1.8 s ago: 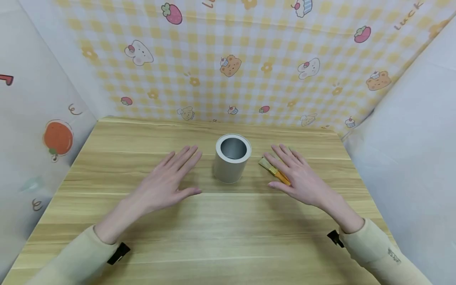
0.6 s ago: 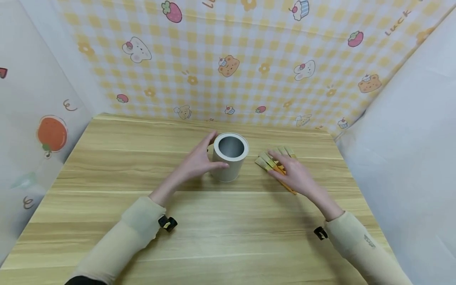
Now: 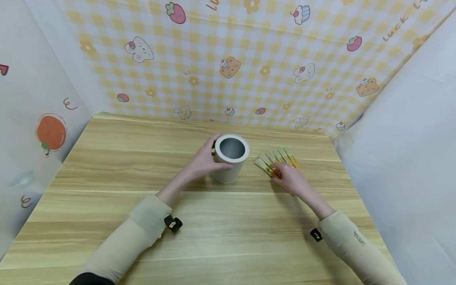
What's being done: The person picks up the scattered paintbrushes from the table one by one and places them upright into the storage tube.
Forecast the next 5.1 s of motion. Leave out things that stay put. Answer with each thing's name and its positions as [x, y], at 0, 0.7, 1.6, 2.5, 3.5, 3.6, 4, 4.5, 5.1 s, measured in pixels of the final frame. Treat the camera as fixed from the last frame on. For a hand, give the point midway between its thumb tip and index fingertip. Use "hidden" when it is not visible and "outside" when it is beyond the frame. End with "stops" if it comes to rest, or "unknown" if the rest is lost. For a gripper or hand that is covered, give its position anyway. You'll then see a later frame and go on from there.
white cylindrical storage tube: [230, 159] [228, 169] [229, 175] stops
orange-handled paintbrush: [272, 173] [273, 179] [277, 137] [233, 154] [226, 167] stops
left hand: [225, 150] [223, 161] [223, 168] stops
right hand: [268, 174] [271, 178] [274, 137] [232, 154] [241, 148] [248, 144] [260, 149] [268, 165] [272, 168]

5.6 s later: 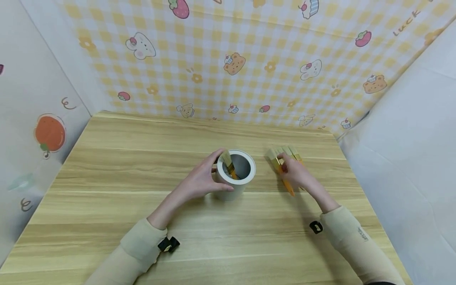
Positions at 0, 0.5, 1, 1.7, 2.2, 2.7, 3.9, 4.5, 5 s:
orange-handled paintbrush: [281, 172] [280, 145] [280, 124] [244, 146] [239, 156] [235, 163] stops
right hand: [277, 166] [280, 141] [278, 121] [243, 143] [237, 152] [237, 154] [280, 156] [284, 163] [283, 165]

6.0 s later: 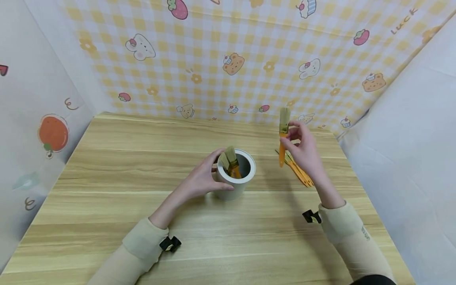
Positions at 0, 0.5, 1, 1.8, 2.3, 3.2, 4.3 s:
orange-handled paintbrush: [284, 137] [259, 133] [246, 146] [240, 162] stops
right hand: [282, 132] [259, 128] [246, 144] [242, 152] [256, 146] [284, 159] [291, 169]

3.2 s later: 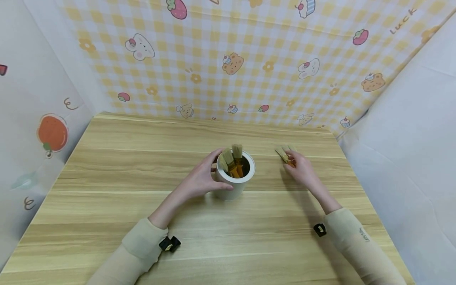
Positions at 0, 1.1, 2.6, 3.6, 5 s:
orange-handled paintbrush: [290, 164] [291, 170] [265, 136] [233, 166] [233, 166]
right hand: [283, 158] [291, 169] [264, 135] [248, 151] [290, 159]

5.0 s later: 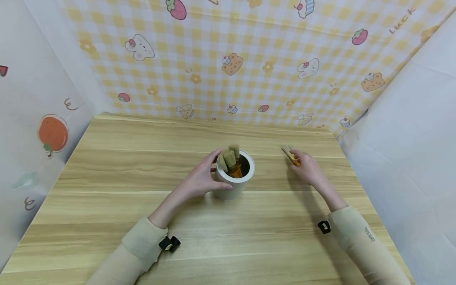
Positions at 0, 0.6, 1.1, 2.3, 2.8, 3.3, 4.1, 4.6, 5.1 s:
orange-handled paintbrush: [296, 162] [297, 165] [297, 169] [270, 141] [256, 142] [246, 155] [238, 163] stops
right hand: [289, 159] [295, 160] [296, 165] [268, 138] [255, 139] [249, 150] [267, 146] [284, 150] [298, 156]

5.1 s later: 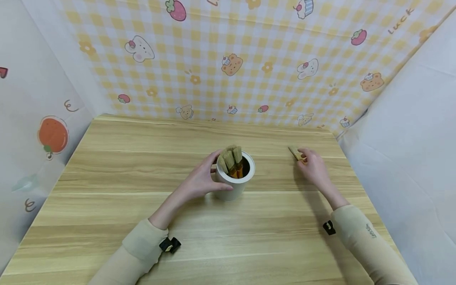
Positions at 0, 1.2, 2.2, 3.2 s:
orange-handled paintbrush: [301, 161] [302, 157] [265, 133] [240, 165]
right hand: [298, 156] [299, 152] [264, 132] [251, 152]

